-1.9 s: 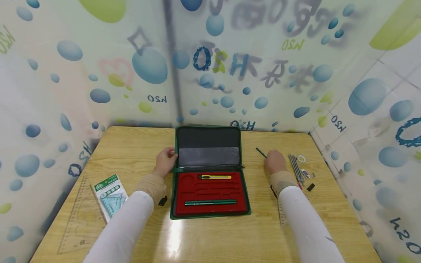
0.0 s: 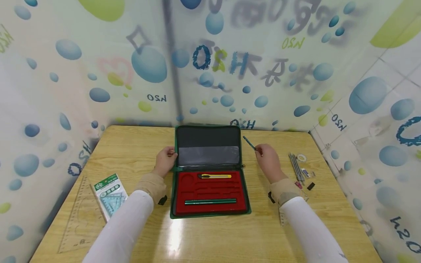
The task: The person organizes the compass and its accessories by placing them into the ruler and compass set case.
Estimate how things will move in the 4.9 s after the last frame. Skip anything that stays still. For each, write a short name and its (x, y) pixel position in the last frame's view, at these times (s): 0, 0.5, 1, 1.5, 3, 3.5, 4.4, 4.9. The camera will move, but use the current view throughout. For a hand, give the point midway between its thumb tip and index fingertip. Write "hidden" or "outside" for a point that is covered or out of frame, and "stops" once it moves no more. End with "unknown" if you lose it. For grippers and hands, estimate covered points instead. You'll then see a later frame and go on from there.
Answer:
green pencil: (254, 148) (236, 157) (220, 176) (207, 199) (201, 201) (201, 201) (205, 201) (204, 201)
right hand: (252, 151) (235, 160) (218, 179) (207, 201) (203, 206) stops

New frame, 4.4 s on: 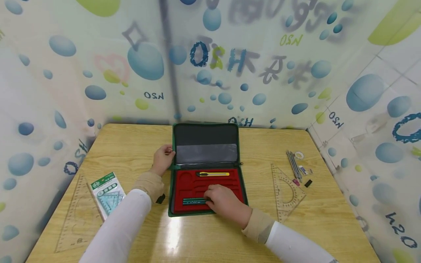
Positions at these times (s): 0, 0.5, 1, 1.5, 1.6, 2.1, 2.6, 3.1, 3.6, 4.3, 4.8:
small roll of clear tape: (299, 155) (299, 155) (299, 155) (299, 155) (299, 155) (299, 155) (299, 155) (298, 154) (297, 154) (298, 153) (275, 149)
right hand: (202, 202) (202, 202) (202, 200) (228, 173) (236, 168) (268, 156) (294, 154) (297, 154) (296, 154) (296, 156) (270, 149)

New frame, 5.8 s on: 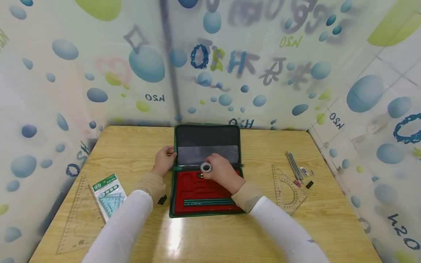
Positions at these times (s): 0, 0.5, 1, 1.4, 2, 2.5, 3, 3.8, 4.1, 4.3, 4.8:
small roll of clear tape: (206, 167) (186, 177) stops
silver drawing compass: (291, 166) (291, 166) (291, 166) (291, 166) (291, 166) (291, 166) (291, 166) (291, 166) (291, 166) (290, 163) (287, 156)
right hand: (202, 170) (183, 179) (182, 182) (180, 181) (181, 184) (182, 183) (187, 179) (235, 158) (256, 153) (271, 152) (288, 164)

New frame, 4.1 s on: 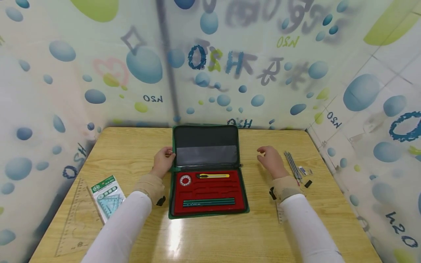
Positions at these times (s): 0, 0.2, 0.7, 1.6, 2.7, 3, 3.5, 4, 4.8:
silver drawing compass: (291, 166) (289, 163) (286, 155) (283, 158) (268, 144) (248, 148) (226, 162) (213, 177) (209, 188)
right hand: (254, 153) (270, 152) (286, 164) (286, 162) (264, 147) (245, 151) (225, 164) (213, 180) (210, 190)

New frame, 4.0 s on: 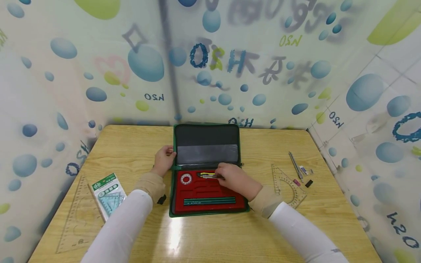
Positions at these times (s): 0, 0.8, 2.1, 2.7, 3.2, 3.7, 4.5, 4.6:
silver drawing compass: (214, 176) (210, 187) (207, 188) (210, 188) (216, 189) stops
silver divider compass: (296, 165) (296, 165) (296, 165) (296, 165) (296, 165) (296, 165) (289, 158) (287, 158)
right hand: (214, 179) (211, 189) (205, 190) (207, 190) (215, 177) (260, 151) (288, 162) (288, 161)

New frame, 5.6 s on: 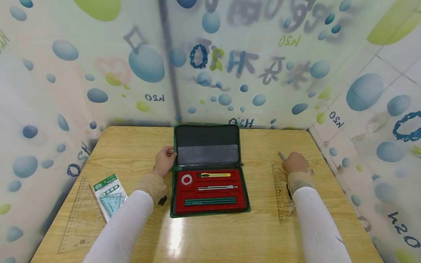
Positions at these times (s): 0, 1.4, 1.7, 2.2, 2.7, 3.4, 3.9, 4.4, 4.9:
silver divider compass: (284, 159) (228, 164) (219, 170) (208, 181) stops
right hand: (284, 164) (230, 168) (221, 174) (210, 183) stops

